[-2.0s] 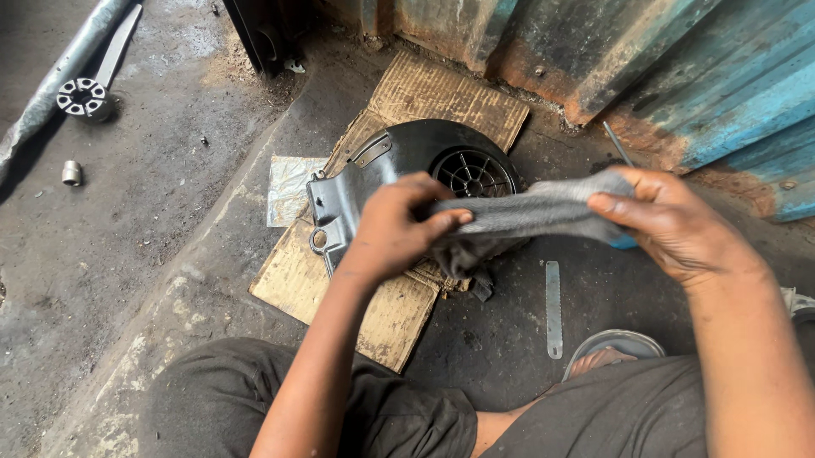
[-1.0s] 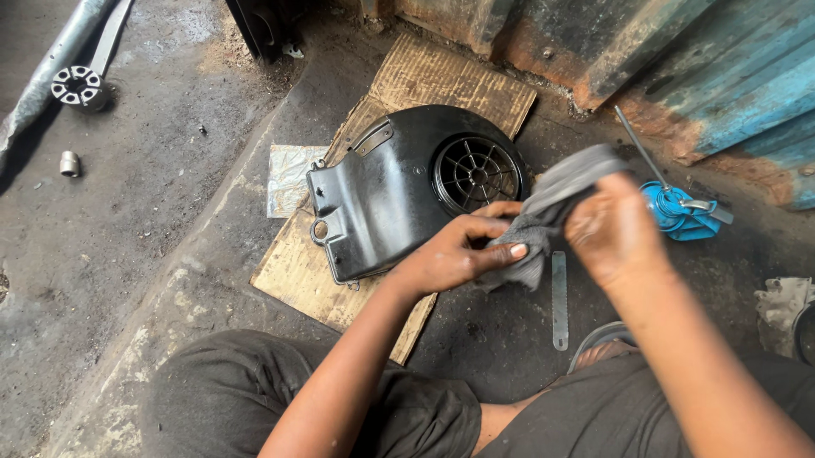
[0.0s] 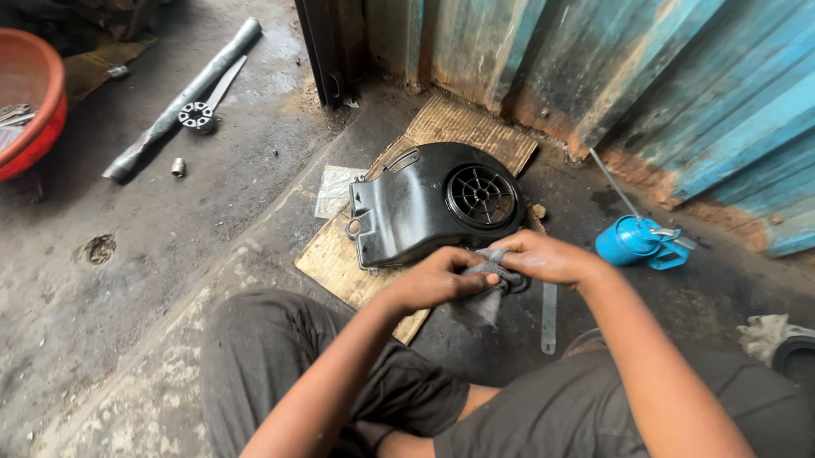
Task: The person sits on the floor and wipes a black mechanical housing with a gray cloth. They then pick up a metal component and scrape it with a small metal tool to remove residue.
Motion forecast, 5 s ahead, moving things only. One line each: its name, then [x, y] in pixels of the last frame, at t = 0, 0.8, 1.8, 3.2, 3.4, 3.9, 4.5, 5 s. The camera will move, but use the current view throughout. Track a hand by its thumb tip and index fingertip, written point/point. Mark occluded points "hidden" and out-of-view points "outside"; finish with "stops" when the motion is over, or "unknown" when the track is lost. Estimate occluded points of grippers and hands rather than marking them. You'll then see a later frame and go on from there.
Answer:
gray cloth: [488, 277] outside [334, 442] [350, 443] outside outside [362, 265] outside
black fan housing: [433, 204] [433, 204] [433, 198] [87, 448] outside outside [155, 393] [155, 393]
left hand: [492, 282]/[490, 284] outside outside/[282, 454] outside outside outside [351, 250]/[356, 254] outside/[411, 453]
right hand: [493, 260]/[479, 262] [500, 269]/[495, 253] [336, 246]/[327, 224] [109, 323]/[91, 300] [106, 417]/[99, 388] [130, 423]/[128, 398] [624, 290]/[632, 256] [809, 374]/outside

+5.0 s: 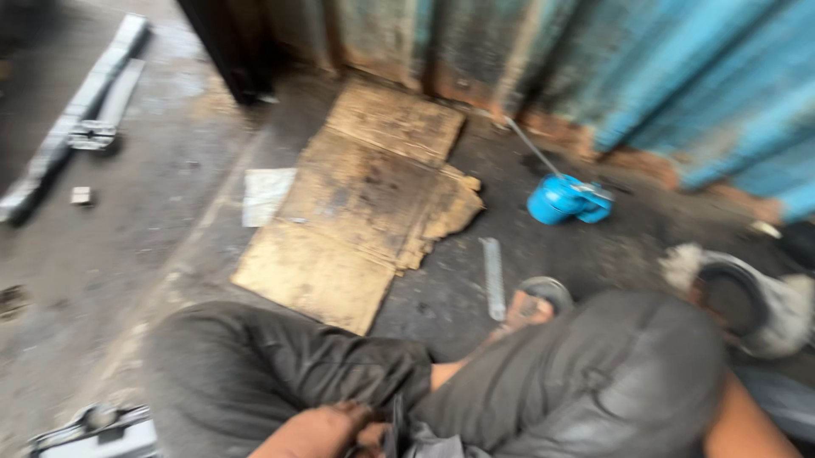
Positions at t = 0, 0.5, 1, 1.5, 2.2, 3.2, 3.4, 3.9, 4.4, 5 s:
gray cloth: [418, 439] [381, 392] stops
grimy ring-shaped metal component: [739, 300] [569, 238] [372, 165] [351, 192] [334, 163] [343, 174] [340, 171] [345, 175] [348, 182] [360, 177]
flat metal scraper strip: [493, 277] [493, 277] [493, 277] [493, 277] [478, 269] [403, 159] [433, 152] [415, 170] [408, 184] [428, 164]
left hand: [364, 432]/[363, 412] [296, 245]/[279, 235] [286, 229]/[255, 223] [366, 253]/[354, 215] [331, 170]/[333, 174] [346, 173]/[362, 181] [354, 174]/[372, 168] [365, 184]/[377, 189] [375, 186]/[380, 193] [377, 183]/[388, 180]

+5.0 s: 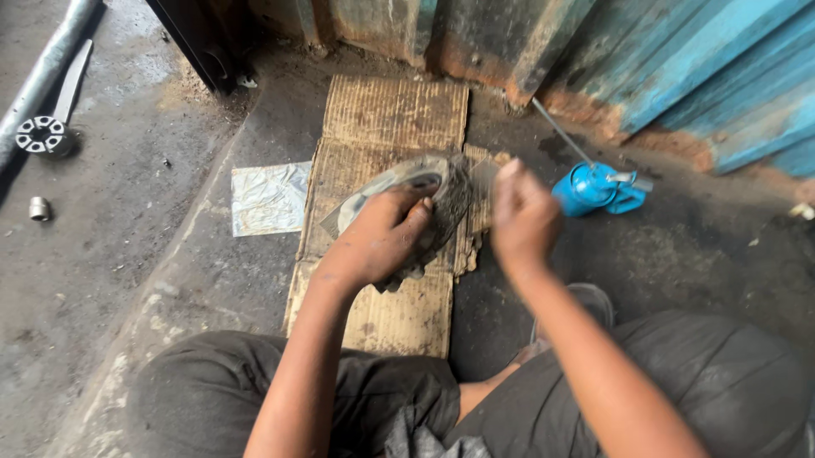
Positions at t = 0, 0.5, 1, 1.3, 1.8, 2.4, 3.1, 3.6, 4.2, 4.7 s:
grimy ring-shaped metal component: [414, 210] [410, 211] [409, 203] [415, 197] [331, 154] [409, 132] [519, 203] [318, 167] [229, 169] [289, 254]
flat metal scraper strip: [488, 178] [496, 176] [496, 182] [564, 145] [518, 142] hidden hidden [585, 277] [439, 274] [446, 324]
stained cardboard sheet: [388, 223] [388, 223] [388, 223] [388, 223] [388, 223] [388, 223] [388, 223] [388, 223] [388, 223] [399, 253]
left hand: [423, 206]/[431, 196] [421, 202]/[432, 188] [421, 193]/[427, 189] [406, 184]/[411, 173] [289, 142]/[299, 161] [380, 117]/[386, 131] [481, 101]/[451, 153] [288, 171]/[304, 170] [186, 182]/[215, 187] [259, 265]/[283, 276]
right hand: [491, 179]/[487, 192] [493, 187]/[485, 196] [491, 194]/[489, 210] [563, 157]/[549, 185] [507, 156]/[521, 169] [694, 192]/[696, 192] outside [574, 292]/[560, 302] [425, 293]/[439, 295] [429, 328]/[445, 327]

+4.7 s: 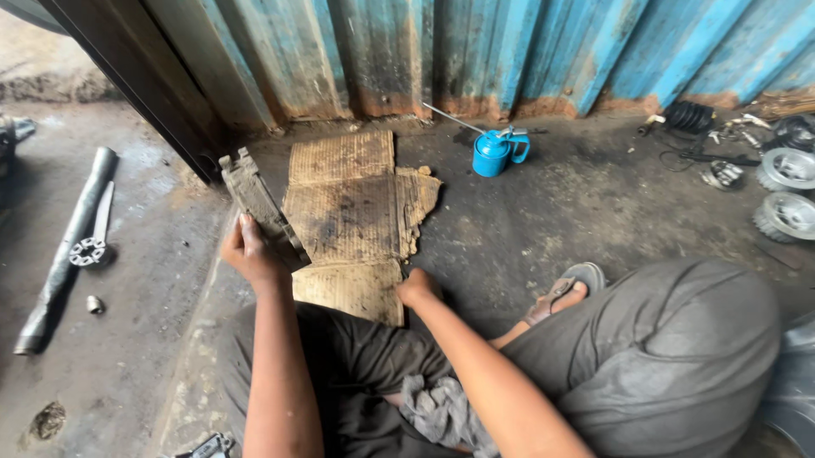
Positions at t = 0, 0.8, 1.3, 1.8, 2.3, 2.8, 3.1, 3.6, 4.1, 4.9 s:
grimy ring-shaped metal component: [264, 210] [394, 172] [404, 206] [423, 216] [444, 251] [528, 253] [545, 221] [527, 226] stops
flat metal scraper strip: [404, 272] [453, 264] [484, 259] [540, 258] [603, 257] [601, 231] [590, 240] [563, 263] [571, 255] [551, 269]
stained cardboard sheet: [350, 226] [444, 233] [431, 202] [448, 211] [515, 300] [499, 274] stops
left hand: [249, 219]/[264, 223] [372, 167]/[385, 167] [369, 204]/[366, 193] [398, 210]/[413, 206] [427, 231]/[418, 258] [529, 271]/[543, 258] [545, 242]/[562, 226] [545, 251]/[557, 234] [542, 250]/[555, 239] [541, 238]/[556, 226]
right hand: [396, 282]/[409, 281] [526, 246]/[535, 240] [469, 272]/[498, 272] [499, 267]/[509, 266] [595, 268]/[611, 260] [608, 244]/[619, 232] [601, 264]/[596, 242] [563, 276]/[569, 268] [566, 278]/[569, 267] [559, 283]/[561, 274]

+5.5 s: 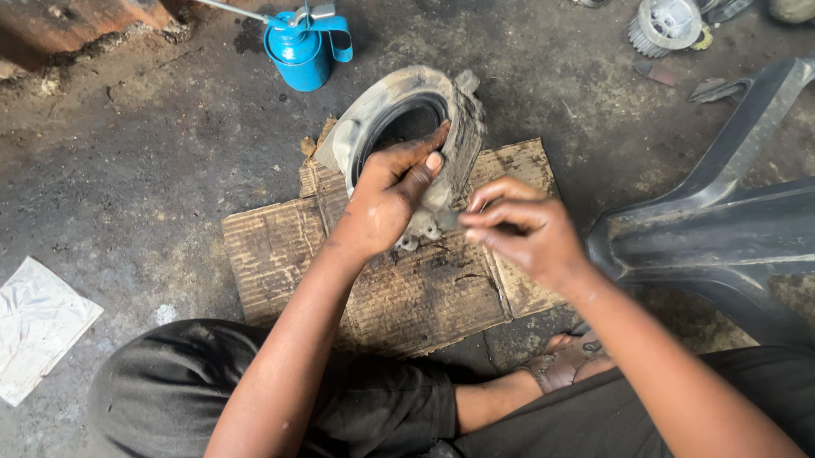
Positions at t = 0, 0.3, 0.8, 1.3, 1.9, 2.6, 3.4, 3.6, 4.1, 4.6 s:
grimy ring-shaped metal component: [405, 150] [403, 148] [406, 146] [440, 134] [425, 117] [442, 126] [441, 128] [443, 123] [436, 130] [424, 114]
flat metal scraper strip: [450, 220] [452, 215] [498, 168] [514, 136] [515, 146] [562, 163] [531, 160] [525, 167] [517, 179] [514, 171]
left hand: [439, 157]/[446, 124] [438, 158]/[445, 125] [436, 156]/[445, 125] [433, 155]/[448, 124] [450, 205]/[473, 159] [456, 207]/[487, 158] [451, 204]/[479, 158] [455, 206]/[477, 163] [454, 214]/[477, 171] [446, 188]/[464, 144]
right hand: [473, 230]/[471, 223] [482, 220]/[482, 215] [497, 196]/[500, 197] [528, 166]/[529, 152] [530, 167]/[534, 163] [573, 169]/[564, 165] [541, 179]/[535, 172] [543, 183]/[537, 178] [535, 193]/[535, 180] [525, 195]/[526, 184]

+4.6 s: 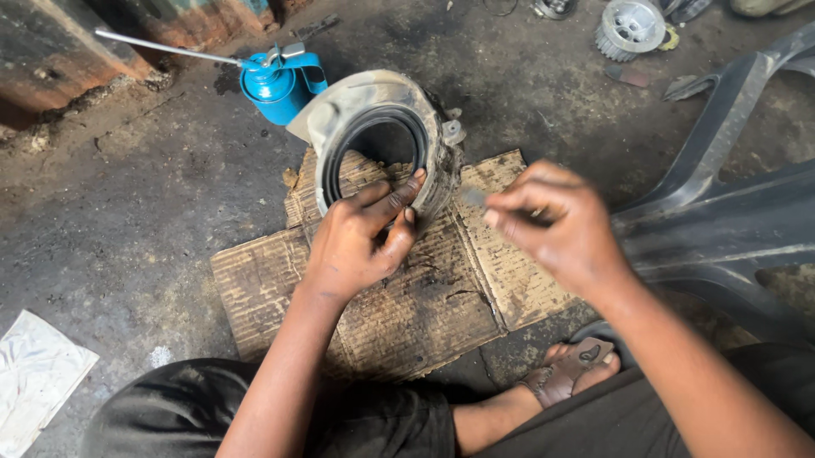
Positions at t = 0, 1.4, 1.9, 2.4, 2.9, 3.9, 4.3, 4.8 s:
grimy ring-shaped metal component: [378, 153] [411, 165] [410, 167] [411, 169] [407, 167] [408, 167] [406, 166] [405, 158]
flat metal scraper strip: [475, 198] [466, 197] [466, 183] [459, 205] [446, 218] [454, 224] [477, 175] [441, 233]
left hand: [408, 222]/[422, 177] [407, 211]/[431, 166] [416, 215]/[440, 169] [420, 219]/[445, 168] [421, 218]/[445, 167] [415, 209]/[437, 158] [414, 207]/[435, 159] [412, 193]/[426, 148]
right hand: [488, 221]/[488, 210] [478, 218]/[479, 211] [481, 212]/[483, 201] [482, 219]/[486, 209] [472, 230]/[469, 213] [481, 231]/[478, 222] [489, 215]/[485, 206] [472, 236]/[466, 226]

